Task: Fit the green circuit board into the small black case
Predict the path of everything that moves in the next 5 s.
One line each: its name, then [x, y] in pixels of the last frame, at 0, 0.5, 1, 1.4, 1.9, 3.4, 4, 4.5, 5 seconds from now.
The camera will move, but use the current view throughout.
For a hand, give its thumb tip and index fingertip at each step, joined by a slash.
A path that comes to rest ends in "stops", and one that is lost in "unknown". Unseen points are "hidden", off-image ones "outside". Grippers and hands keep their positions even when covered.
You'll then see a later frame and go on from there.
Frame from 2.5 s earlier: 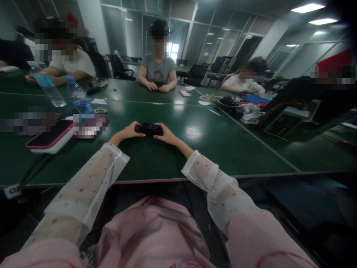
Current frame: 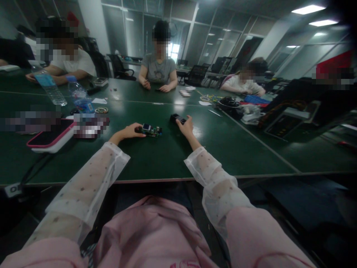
small black case: [177, 121] [177, 120] [177, 120] [177, 120] [177, 120] [177, 120] [177, 120] [158, 119] [151, 128]
left hand: [144, 136]/[144, 129] [144, 136]/[145, 129] [144, 136]/[144, 129] [136, 120]/[137, 116] [140, 128]/[141, 123] stops
right hand: [177, 121]/[186, 116] [184, 116]/[194, 113] [180, 117]/[192, 110] [169, 119]/[179, 107] [161, 131]/[161, 125] [168, 120]/[177, 107] [178, 123]/[182, 117] [161, 123]/[162, 114] [155, 133]/[154, 123]

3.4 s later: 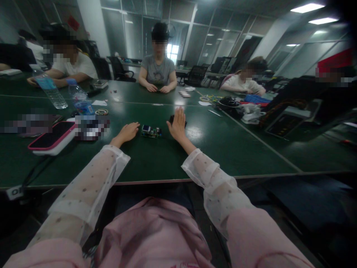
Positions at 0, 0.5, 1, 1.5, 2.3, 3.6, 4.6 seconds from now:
small black case: [177, 121] [177, 121] [157, 121] [151, 129] stops
right hand: [168, 121]/[176, 108] [178, 124]/[182, 117] [161, 124]/[162, 115] [155, 134]/[154, 124] [155, 136]/[155, 127] stops

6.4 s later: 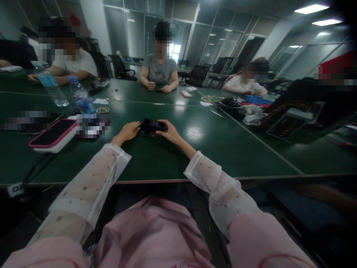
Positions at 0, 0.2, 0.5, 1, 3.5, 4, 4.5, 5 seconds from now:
small black case: [154, 126] [159, 119] [172, 117] [171, 122] [151, 130] [152, 129] [155, 128] [155, 128]
right hand: [156, 132]/[158, 121] [161, 124]/[165, 115] [172, 121]/[179, 115] [170, 127]/[177, 119] [156, 135]/[155, 124] [156, 135]/[157, 125] stops

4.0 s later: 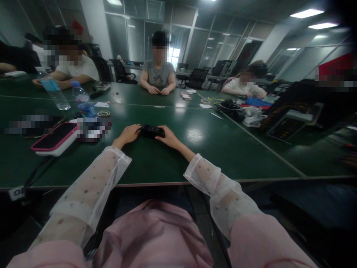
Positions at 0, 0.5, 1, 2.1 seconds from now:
small black case: [152, 132] [156, 130] [155, 131] [168, 117]
right hand: [156, 138]/[157, 127] [158, 136]/[159, 127] [158, 137]/[159, 127] [169, 122]/[174, 116]

